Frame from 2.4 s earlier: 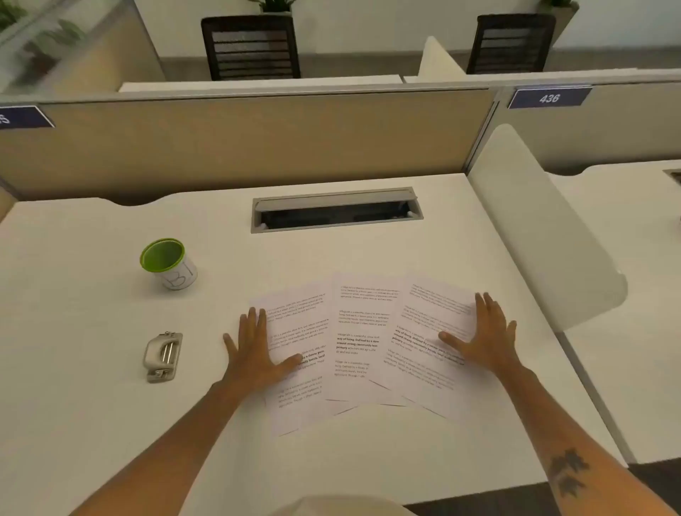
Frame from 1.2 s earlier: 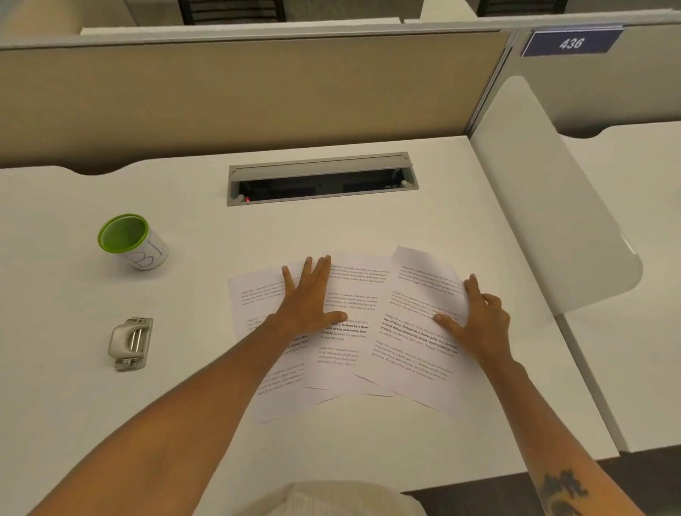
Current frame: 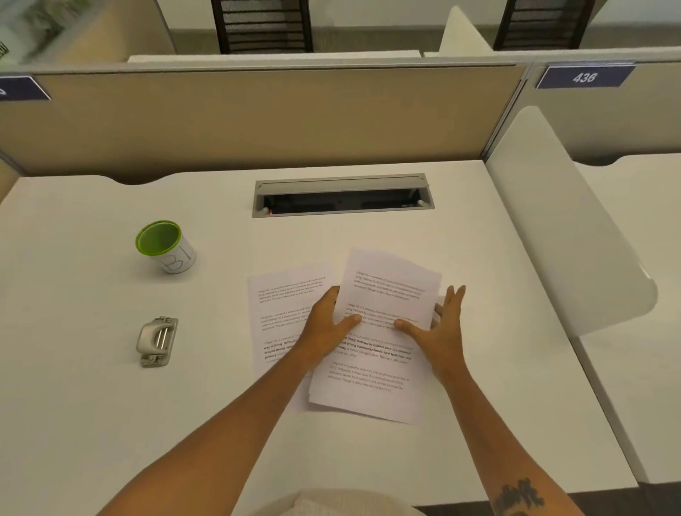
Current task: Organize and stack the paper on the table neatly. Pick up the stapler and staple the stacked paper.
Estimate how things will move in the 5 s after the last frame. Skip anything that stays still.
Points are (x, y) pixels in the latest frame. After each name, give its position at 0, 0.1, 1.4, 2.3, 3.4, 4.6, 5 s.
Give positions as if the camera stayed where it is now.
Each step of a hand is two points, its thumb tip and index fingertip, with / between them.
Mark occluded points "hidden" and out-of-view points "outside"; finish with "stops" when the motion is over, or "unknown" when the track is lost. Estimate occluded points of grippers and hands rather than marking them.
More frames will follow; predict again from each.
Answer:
stack of printed paper sheets: (372, 335) (376, 326) (320, 334) (312, 305) (310, 319) (273, 331) (274, 297)
left hand: (361, 315)/(354, 293) (359, 312)/(352, 288) (270, 313)/(239, 269) (282, 289)/(271, 269) (269, 316)/(260, 301) (232, 335)/(222, 313) (233, 307)/(218, 291)
right hand: (392, 323)/(457, 282) (394, 319)/(452, 287) (345, 313)/(349, 302) (336, 294)/(354, 276) (350, 312)/(354, 305) (313, 329)/(313, 326) (325, 305)/(322, 304)

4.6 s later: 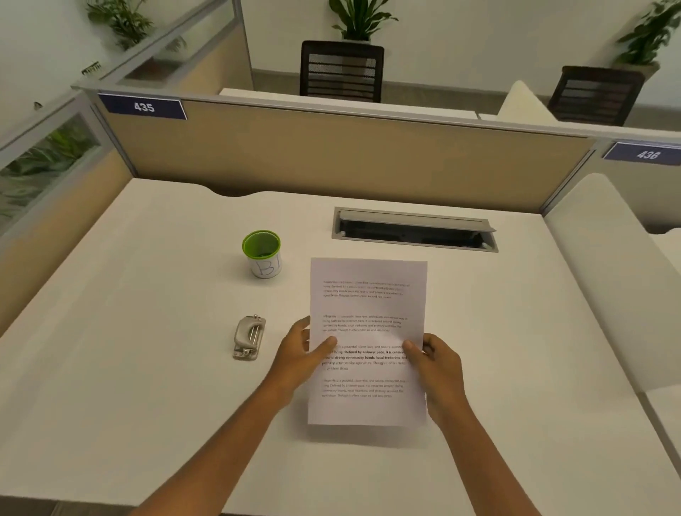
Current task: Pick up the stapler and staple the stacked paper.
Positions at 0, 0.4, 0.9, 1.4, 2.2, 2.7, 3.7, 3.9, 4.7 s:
stack of printed paper sheets: (368, 340) (387, 308) (390, 323) (409, 332) (403, 344) (398, 338) (413, 315) (414, 319) (405, 324)
left hand: (334, 338)/(320, 318) (350, 311)/(344, 295) (349, 326)/(349, 314) (374, 308)/(381, 304) (349, 343)/(345, 327) (347, 339)/(342, 327) (357, 286)/(348, 260) (361, 305)/(347, 283) (364, 330)/(366, 315)
right hand: (406, 343)/(406, 341) (430, 322)/(429, 319) (428, 338)/(438, 322) (442, 304)/(445, 291) (460, 342)/(461, 333) (445, 353)/(449, 341) (457, 306)/(449, 303) (454, 313)/(448, 303) (442, 335)/(450, 319)

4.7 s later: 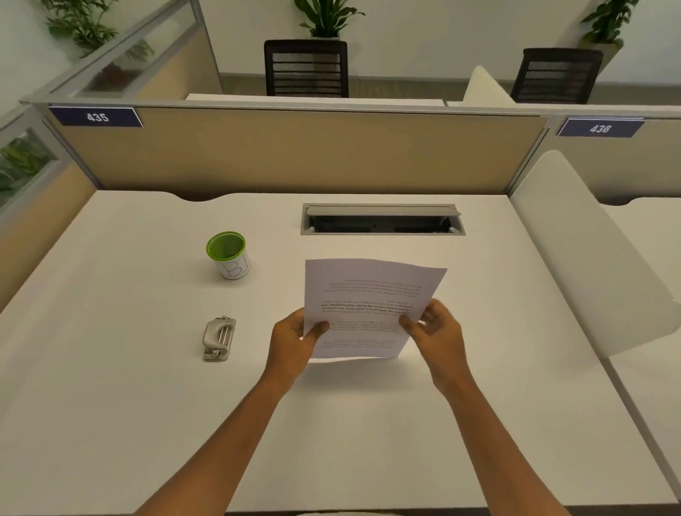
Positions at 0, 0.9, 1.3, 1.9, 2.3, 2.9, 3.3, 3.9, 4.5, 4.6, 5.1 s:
stack of printed paper sheets: (365, 311) (373, 315) (363, 338) (364, 302) (356, 313) (356, 332) (353, 342) (340, 361) (344, 364) (342, 364) (335, 365)
silver metal hole punch: (219, 338) (219, 338) (219, 338) (219, 338) (219, 338) (219, 338) (209, 336) (262, 358) (277, 360) stops
left hand: (326, 321)/(325, 306) (304, 317)/(303, 294) (310, 336)/(311, 318) (301, 280)/(307, 263) (309, 269)/(321, 265) (232, 300)/(228, 293) (215, 329)/(214, 324) (266, 356)/(264, 347) (279, 357)/(276, 348) stops
right hand: (401, 318)/(408, 302) (437, 296)/(427, 291) (424, 328)/(418, 320) (428, 301)/(432, 288) (399, 301)/(397, 293) (388, 317)/(385, 321) (381, 338)/(379, 336) (370, 351)/(367, 348) (377, 353)/(374, 352) (374, 355)/(371, 352) (367, 354)/(364, 354)

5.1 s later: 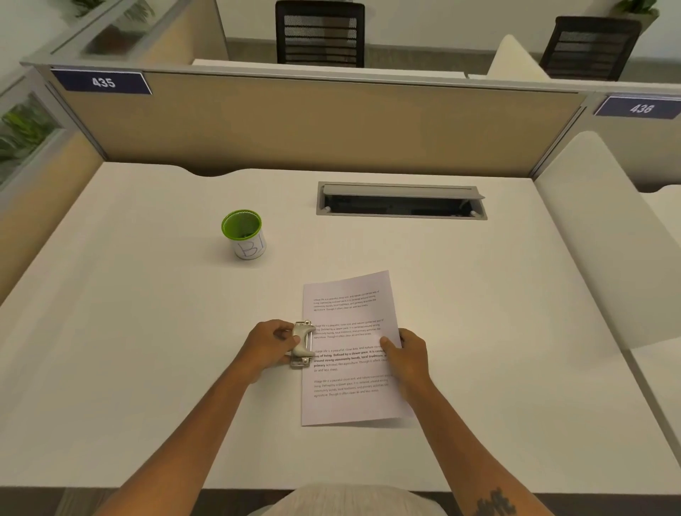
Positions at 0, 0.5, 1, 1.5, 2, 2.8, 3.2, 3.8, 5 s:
left hand: (297, 340)/(295, 330) (298, 341)/(297, 331) (297, 338)/(296, 330) (297, 336)/(295, 316) (289, 350)/(304, 320) (282, 347)/(304, 317) (278, 349)/(302, 318) (274, 354)/(300, 322) (291, 351)/(300, 327)
right hand: (386, 340)/(383, 340) (387, 336)/(394, 331) (365, 347)/(377, 321) (361, 351)/(372, 319) stops

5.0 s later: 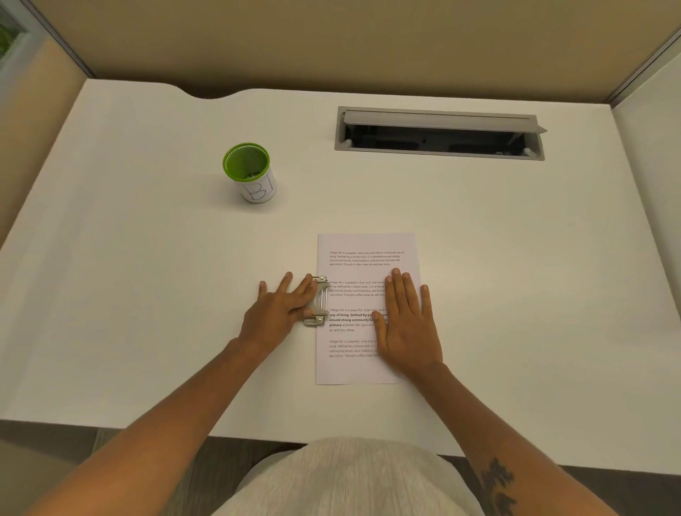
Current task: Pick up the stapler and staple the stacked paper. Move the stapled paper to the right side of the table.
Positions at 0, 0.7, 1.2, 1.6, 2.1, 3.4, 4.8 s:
stack of printed paper sheets: (369, 306) (369, 306) (369, 306) (369, 306) (369, 306) (398, 315) (454, 286)
left hand: (304, 307)/(314, 282) (307, 307)/(315, 283) (317, 307)/(316, 283) (327, 320)/(328, 281) (325, 324)/(323, 280) (378, 261)/(358, 214) (428, 269)/(429, 252)
right hand: (380, 312)/(394, 278) (380, 312)/(395, 279) (379, 313)/(394, 278) (379, 312)/(394, 277) (395, 313)/(411, 278) (407, 316)/(423, 282) (494, 293)/(504, 280)

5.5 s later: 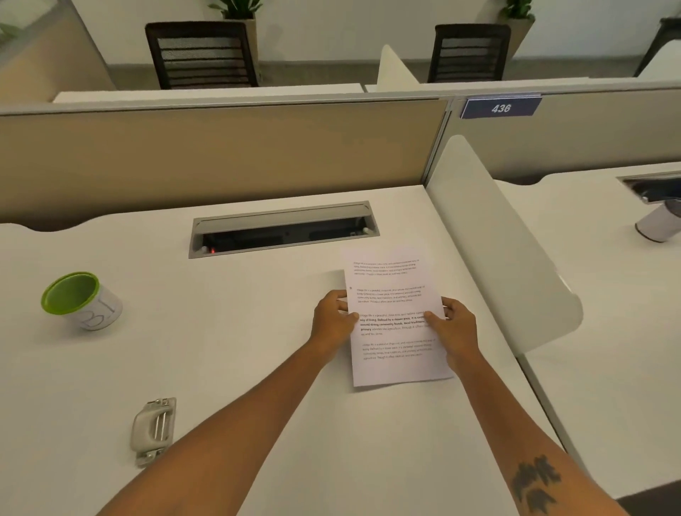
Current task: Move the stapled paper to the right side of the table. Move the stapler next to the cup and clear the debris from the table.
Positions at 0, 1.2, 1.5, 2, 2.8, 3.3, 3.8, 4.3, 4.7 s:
stack of printed paper sheets: (394, 315) (409, 306) stops
silver metal hole punch: (153, 430) (153, 430) (153, 430) (153, 430) (133, 438) (40, 440) (7, 441) stops
left hand: (356, 315)/(351, 296) (324, 353)/(302, 302) (265, 375)/(245, 325) (164, 430)/(153, 378) (146, 468)/(143, 385) (58, 469)/(48, 386) (29, 470)/(14, 392) (23, 472)/(14, 395) (24, 473)/(11, 400)
right hand: (426, 313)/(435, 301) (379, 327)/(406, 299) (318, 346)/(341, 306) (231, 396)/(251, 349) (213, 423)/(229, 376) (207, 424)/(225, 383) (165, 451)/(181, 425) (156, 447)/(173, 422) (160, 411)/(168, 401)

